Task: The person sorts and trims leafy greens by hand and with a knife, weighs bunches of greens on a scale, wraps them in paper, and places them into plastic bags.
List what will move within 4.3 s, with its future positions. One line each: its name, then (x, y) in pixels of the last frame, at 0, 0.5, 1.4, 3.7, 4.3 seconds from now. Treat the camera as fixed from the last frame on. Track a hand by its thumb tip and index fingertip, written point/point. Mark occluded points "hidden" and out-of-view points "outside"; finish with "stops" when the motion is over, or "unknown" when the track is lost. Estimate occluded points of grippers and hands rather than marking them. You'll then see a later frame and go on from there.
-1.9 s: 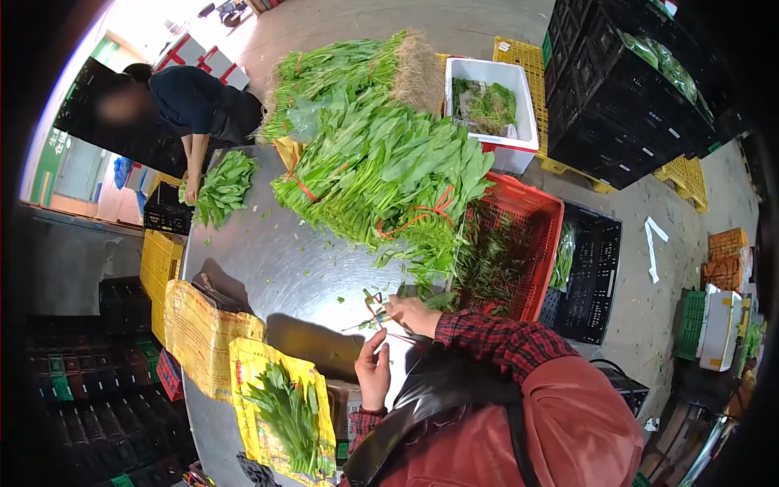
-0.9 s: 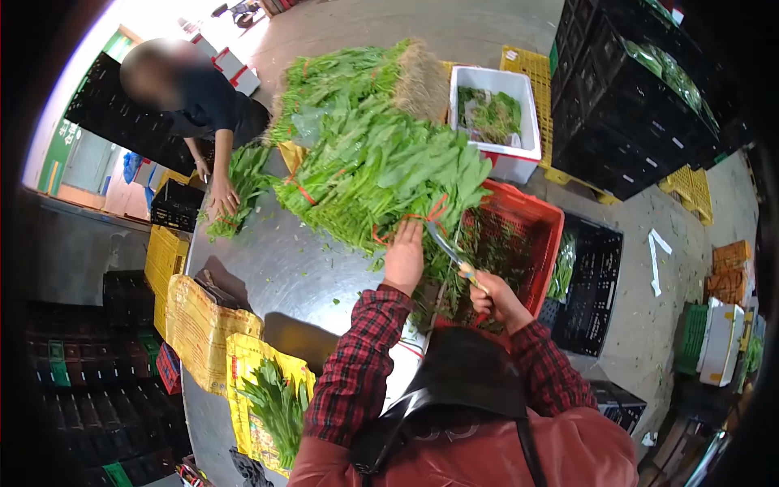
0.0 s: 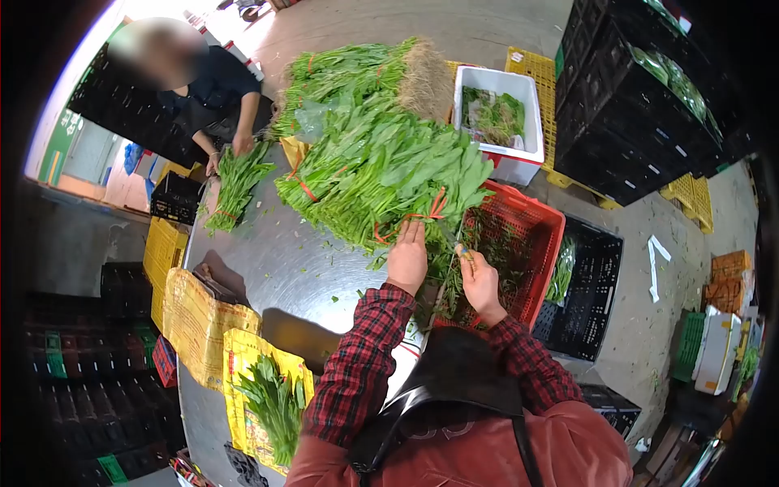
curved knife with wooden handle: (461, 243) (421, 274) (365, 314) hidden hidden
left hand: (422, 247)/(420, 223) (311, 176)/(294, 160) (317, 198)/(307, 177) unknown
right hand: (469, 256)/(470, 249) (434, 327)/(436, 320) (406, 327)/(401, 313) unknown

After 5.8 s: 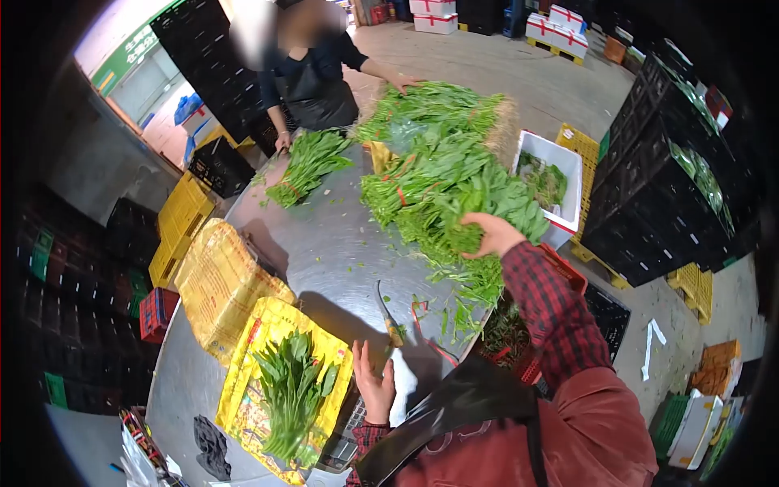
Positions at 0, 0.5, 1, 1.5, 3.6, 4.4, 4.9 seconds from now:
large loose bunch of leafy greens: (469, 217) (490, 224) (450, 268) (436, 266) (500, 306) (451, 289) (486, 288)
left hand: (390, 363)/(366, 342) (426, 301)/(421, 286) (449, 270)/(468, 273) (440, 275)/(445, 267) (502, 304)/(502, 288) (453, 286)/(444, 271) (470, 267)/(482, 253)
right hand: (460, 224)/(458, 219) (495, 254)/(489, 247) (494, 317)/(479, 309) (452, 325)/(447, 299) (559, 348)/(563, 330) (535, 292)/(541, 269) (544, 293)/(537, 279)

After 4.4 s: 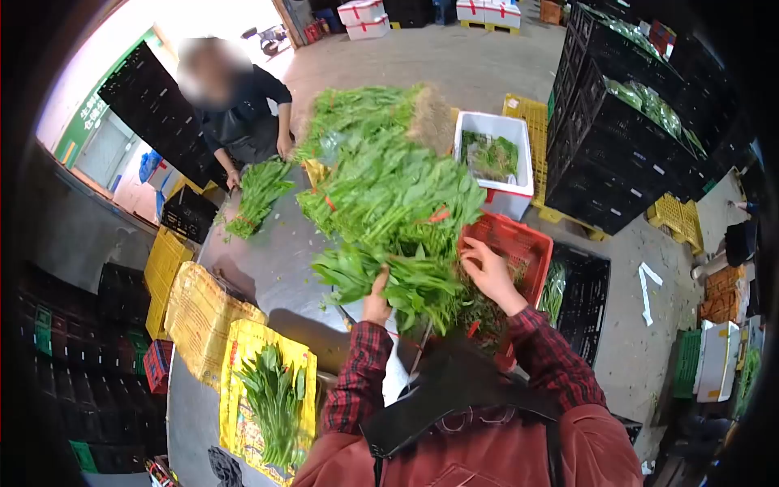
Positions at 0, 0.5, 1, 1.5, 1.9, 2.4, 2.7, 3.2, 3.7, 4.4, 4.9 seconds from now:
large loose bunch of leafy greens: (392, 278) (407, 268) (336, 298) (323, 324) (336, 315) (378, 300) (432, 296) (461, 290) (411, 300) (334, 325) (404, 253)
bundle of greens tied with red string: (353, 180) (353, 180) (353, 180) (353, 177) (348, 166) (508, 159) (603, 192) (656, 263) (623, 191) (335, 172) (345, 182)
left hand: (392, 275)/(383, 262) (382, 251)/(396, 236) (310, 294)/(320, 278) (300, 319)/(311, 306) (306, 316)/(318, 302) (354, 289)/(369, 277) (405, 279)/(420, 266) (437, 272)/(450, 260) (393, 290)/(401, 278) (302, 329)/(311, 311) (370, 238)/(389, 224)
right hand: (466, 261)/(468, 237) (473, 260)/(466, 248) (395, 227)/(395, 207) (306, 197)/(314, 200) (334, 207)/(331, 208) (530, 234)/(513, 219) (593, 253)/(586, 241) (635, 298)/(628, 290) (597, 249)/(591, 235) (353, 207)/(348, 224) (468, 232)/(463, 208)

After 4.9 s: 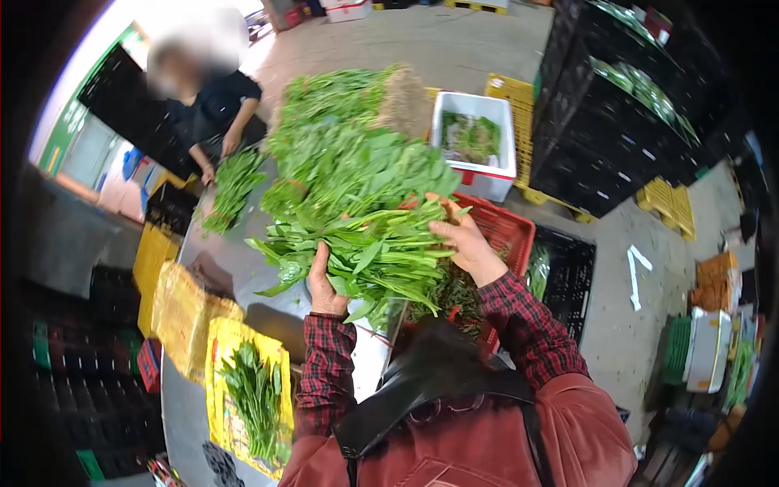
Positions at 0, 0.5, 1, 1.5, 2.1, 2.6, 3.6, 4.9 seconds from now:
large loose bunch of leafy greens: (359, 253) (414, 250) (397, 241) (357, 258) (335, 257) (335, 256) (335, 266) (319, 232)
left hand: (322, 240)/(343, 222) (418, 249)/(419, 233) (402, 243)/(405, 232) (308, 255)/(307, 235) (282, 251)/(291, 228) (281, 246)/(294, 220) (290, 256)/(296, 240) (262, 234)/(278, 210)
right hand: (426, 228)/(422, 202) (499, 254)/(500, 246) (492, 252)/(492, 246) (500, 250)/(495, 240) (483, 239)/(479, 230) (477, 237)/(476, 229) (432, 275)/(424, 264) (438, 265)/(428, 248)

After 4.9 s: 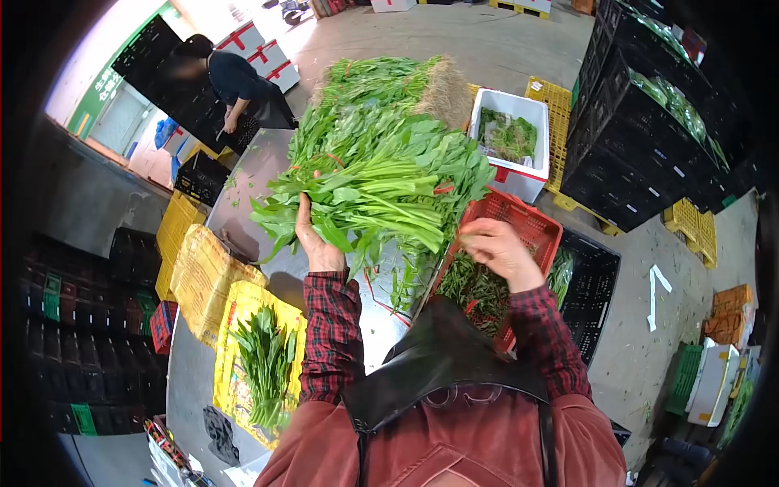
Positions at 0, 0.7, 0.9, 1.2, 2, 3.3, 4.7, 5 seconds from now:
large loose bunch of leafy greens: (355, 201) (338, 221) (358, 256) (363, 266) (176, 371) (263, 364) stops
small loose bunch of leafy greens: hidden hidden hidden hidden hidden (420, 219) (389, 209) (356, 223)
left hand: (301, 194)/(318, 174) (314, 178)/(340, 167) (300, 221)/(322, 213) (325, 307)/(346, 303) (218, 411)/(212, 409) (233, 408)/(221, 400) (359, 251)/(376, 240) (340, 208)/(352, 200)
right hand: (469, 244)/(461, 228) (379, 318)/(355, 250) (368, 295)/(358, 293) (380, 299)/(366, 300) (359, 360)/(330, 318) (433, 247)/(431, 232) (416, 247)/(396, 253) (419, 275)/(414, 268)

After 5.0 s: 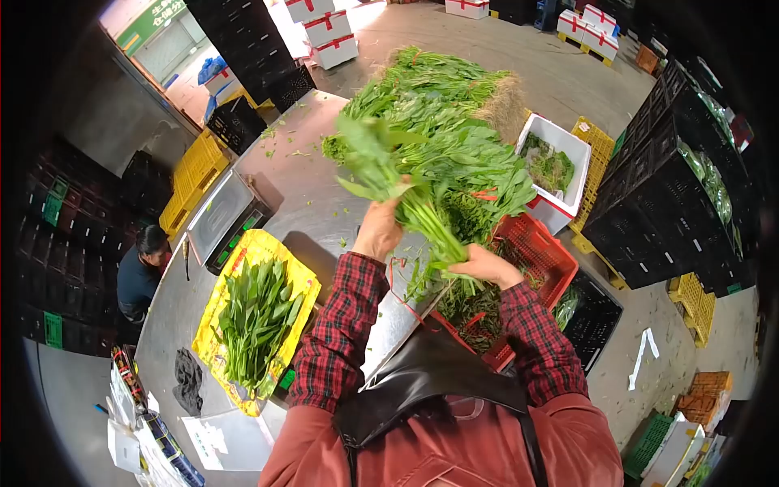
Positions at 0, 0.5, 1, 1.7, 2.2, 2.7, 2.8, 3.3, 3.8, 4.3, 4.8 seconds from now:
large loose bunch of leafy greens: (256, 314) (256, 314) (256, 314) (256, 314) (256, 314) (256, 314) (256, 314) (266, 328) (256, 329) (265, 300) (260, 300)
small loose bunch of leafy greens: (404, 201) (378, 207) (317, 223) (265, 259) (198, 295) (215, 345) (215, 345) (242, 326) (238, 333) (246, 303) (239, 310)
bunch of trimmed dark greens: (278, 326) (278, 326) (278, 326) (278, 326) (278, 326) (278, 326) (278, 326) (266, 343) (253, 335) hidden hidden
yellow printed wrapping sheet: (256, 319) (256, 319) (256, 319) (256, 319) (256, 319) (256, 319) (256, 319) (256, 325) (258, 338) (269, 329) (266, 343)
left hand: (399, 181)/(409, 177) (373, 195)/(383, 192) (307, 222)/(320, 213) (256, 262)/(269, 251) (234, 334)/(230, 331) (221, 365)/(199, 356) (217, 382)/(195, 376) (270, 376)/(266, 371) (236, 356)/(231, 358) (228, 333)/(225, 332) (253, 374)/(233, 362)
right hand: (449, 270)/(444, 262) (423, 252)/(420, 240) (387, 252)/(378, 233) (333, 321)/(323, 314) (324, 353)/(309, 333) (297, 337)/(280, 322) (247, 332)/(236, 319) (268, 358)/(236, 345) (253, 330)/(229, 321) (266, 358)/(235, 343) (258, 370)/(233, 349)

